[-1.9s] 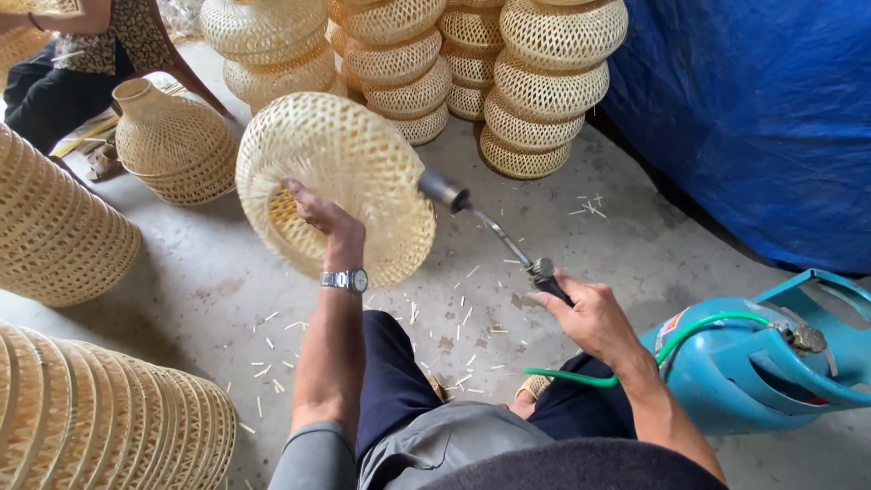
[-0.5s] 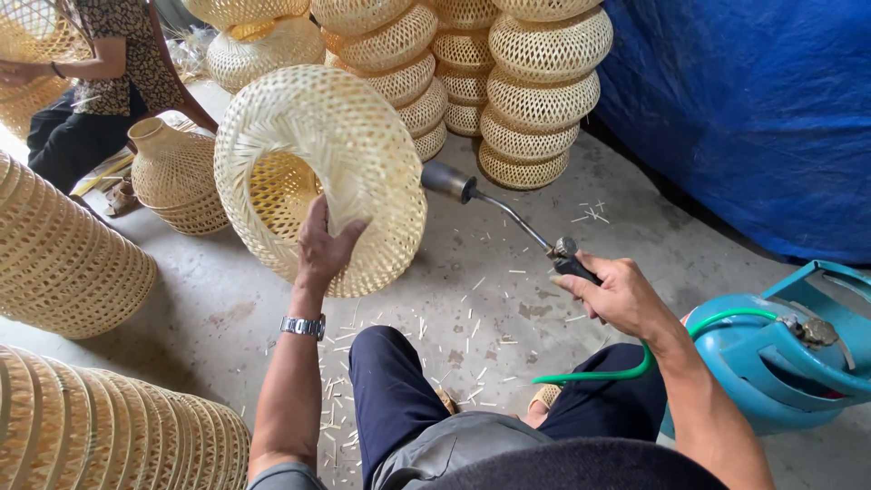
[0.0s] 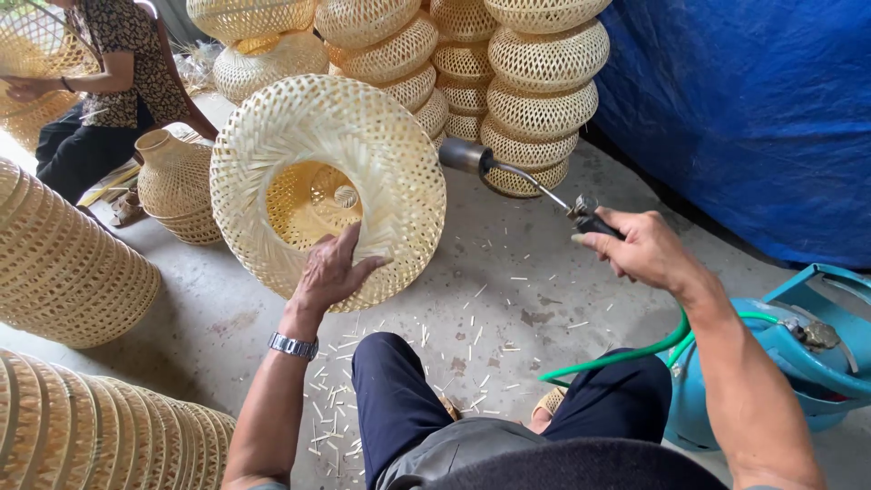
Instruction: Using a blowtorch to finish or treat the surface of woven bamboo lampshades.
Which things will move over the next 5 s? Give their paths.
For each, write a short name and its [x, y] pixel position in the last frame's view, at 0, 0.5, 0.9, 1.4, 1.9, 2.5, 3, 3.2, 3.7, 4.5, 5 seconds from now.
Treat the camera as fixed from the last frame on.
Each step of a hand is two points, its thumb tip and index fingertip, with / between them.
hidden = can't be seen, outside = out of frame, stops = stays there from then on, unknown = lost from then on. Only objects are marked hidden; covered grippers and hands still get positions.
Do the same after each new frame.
gas blowtorch with black handle: [542, 191] [550, 197] [520, 231] [526, 240] [520, 216] [495, 222] [518, 198] [509, 186] [473, 152] [520, 169] [500, 194]
round woven bamboo lampshade: [328, 191] [324, 194] [349, 233] [321, 237] [323, 208] [318, 206] [302, 190] [303, 190] [311, 186] [325, 200] [332, 240]
left hand: [383, 262]/[361, 226] [381, 274]/[356, 232] [363, 216]/[348, 200] [332, 220]/[326, 218] [350, 218]/[337, 199] [354, 217]/[340, 199] [352, 246]/[342, 226] [352, 253]/[340, 234] [370, 254]/[368, 243] [337, 245]/[327, 209] [246, 238]/[284, 215]
right hand: [583, 240]/[582, 236] [592, 252]/[589, 249] [558, 280]/[562, 253] [560, 285]/[568, 273] [561, 264]/[560, 245] [536, 268]/[538, 247] [559, 245]/[561, 247] [555, 233]/[551, 229] [522, 201]/[532, 161] [576, 220]/[576, 217] [550, 232]/[545, 226]

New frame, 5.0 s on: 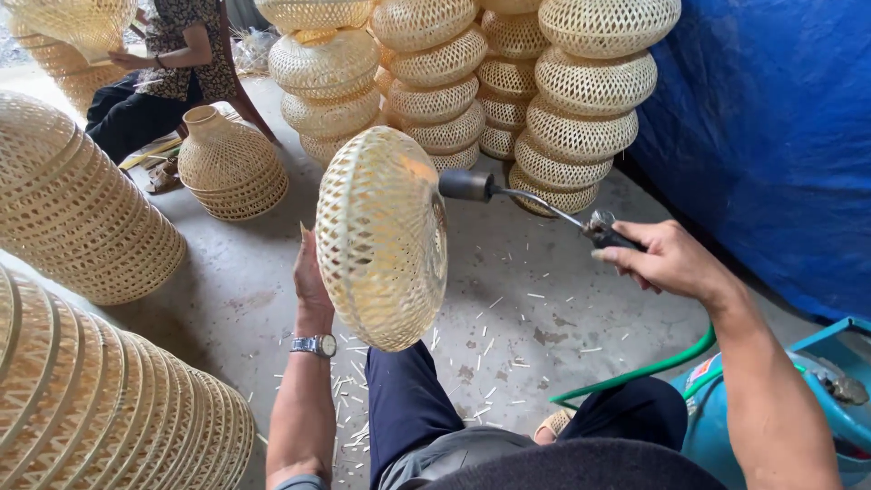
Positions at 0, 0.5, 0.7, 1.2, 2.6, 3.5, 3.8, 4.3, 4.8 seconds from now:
gas blowtorch with black handle: [555, 211] [548, 186] [557, 183] [560, 196] [521, 201] [527, 258] [520, 208] [536, 190] [563, 193]
round woven bamboo lampshade: [381, 238] [369, 263] [364, 263] [355, 240] [349, 225] [332, 191] [344, 197] [359, 211] [357, 231]
left hand: [303, 228]/[338, 209] [302, 262]/[334, 244] [304, 265]/[335, 246] [314, 290]/[342, 268] [300, 278]/[321, 255] [271, 243]/[298, 213] [285, 260]/[313, 236] [287, 237]/[317, 220] [291, 235]/[322, 219]
right hand: [604, 254]/[598, 247] [597, 227]/[589, 218] [600, 222]/[601, 199] [605, 234]/[607, 207] [561, 235]/[563, 199] [574, 292]/[568, 269] [560, 247]/[559, 215] [578, 236]/[578, 210] [603, 228]/[597, 217]

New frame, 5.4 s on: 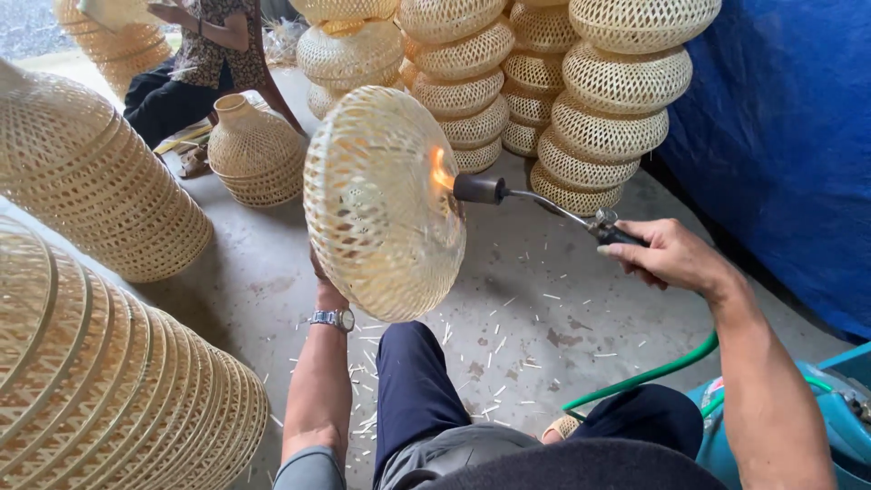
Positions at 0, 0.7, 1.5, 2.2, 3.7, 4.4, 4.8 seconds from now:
gas blowtorch with black handle: [561, 211] [514, 191] [519, 228] [505, 244] [531, 179] [491, 160] [478, 152]
round woven bamboo lampshade: [384, 204] [373, 198] [321, 188] [312, 182] [325, 215] [345, 212] [290, 203]
left hand: [314, 233]/[338, 222] [307, 210]/[330, 199] [269, 232]/[289, 202] [276, 250]/[293, 227] [280, 223]/[306, 209] [271, 219]/[288, 203] [237, 232]/[267, 207]
right hand: [608, 250]/[602, 244] [563, 233]/[563, 205] [558, 265]/[558, 241] [560, 275]/[560, 272] [576, 207]/[573, 213] [559, 198]/[569, 197] unknown

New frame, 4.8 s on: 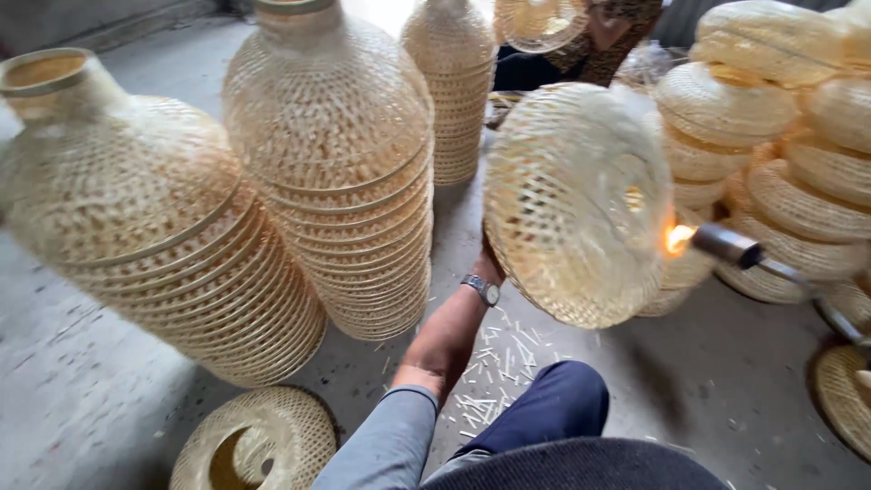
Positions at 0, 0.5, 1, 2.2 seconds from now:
gas blowtorch with black handle: [826, 283] [815, 261] [803, 238] [797, 233]
round woven bamboo lampshade: [577, 204] [565, 207] [559, 175] [576, 214]
left hand: [525, 200]/[557, 196] [463, 216]/[499, 205] [478, 196]/[508, 194] [509, 223]/[543, 223]

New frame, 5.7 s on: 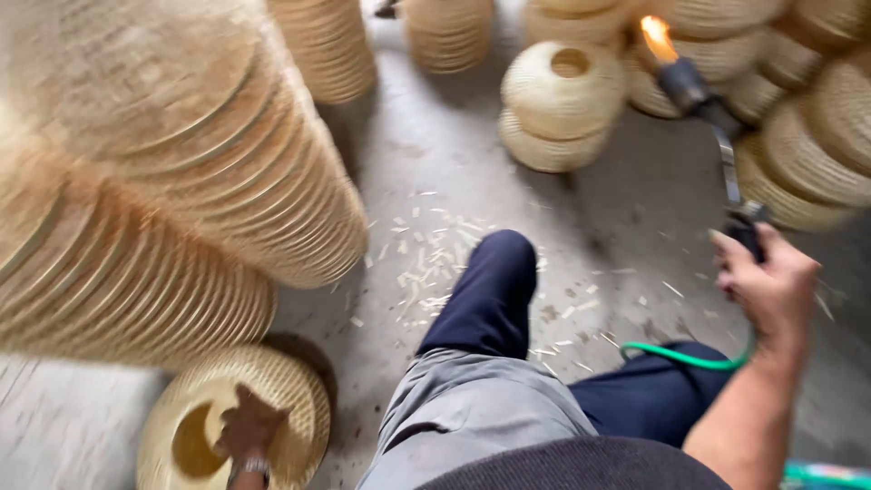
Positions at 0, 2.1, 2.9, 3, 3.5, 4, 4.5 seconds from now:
gas blowtorch with black handle: [725, 163] [709, 60] [626, 153] [605, 155] [573, 161] [573, 160] [570, 153]
left hand: [290, 411]/[236, 385] [597, 325]/[590, 314] [625, 200]/[634, 191] [610, 198]/[618, 192] [578, 206]/[585, 198] [578, 204]/[585, 198] [581, 193]/[590, 186]
right hand: [719, 238]/[724, 239] [703, 119]/[715, 113] [659, 181]/[654, 179] [692, 162]/[707, 151] outside outside [860, 76]/outside

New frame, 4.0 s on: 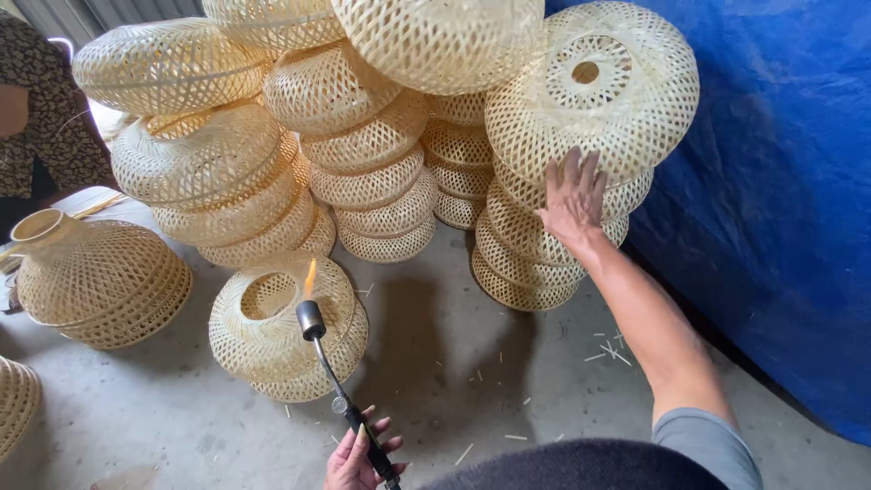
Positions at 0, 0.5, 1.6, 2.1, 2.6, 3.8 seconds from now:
gas blowtorch with black handle: [332, 378] [311, 408] [311, 459] [323, 453] [347, 418] [321, 481]
round woven bamboo lampshade: [593, 95] [594, 185] [393, 469] [417, 449] stops
round woven bamboo lampshade: hidden [842, 485] [842, 485] [842, 485] [842, 485] [759, 445]
left hand: [360, 435]/[368, 411] [345, 459]/[356, 428] outside/[363, 475] outside/[367, 472] [376, 484]/[384, 449] outside
right hand: [539, 210]/[557, 159] [522, 227]/[544, 185] [443, 446]/[440, 408] [566, 407]/[580, 403] [566, 474]/[574, 475] [714, 463]/[766, 446]

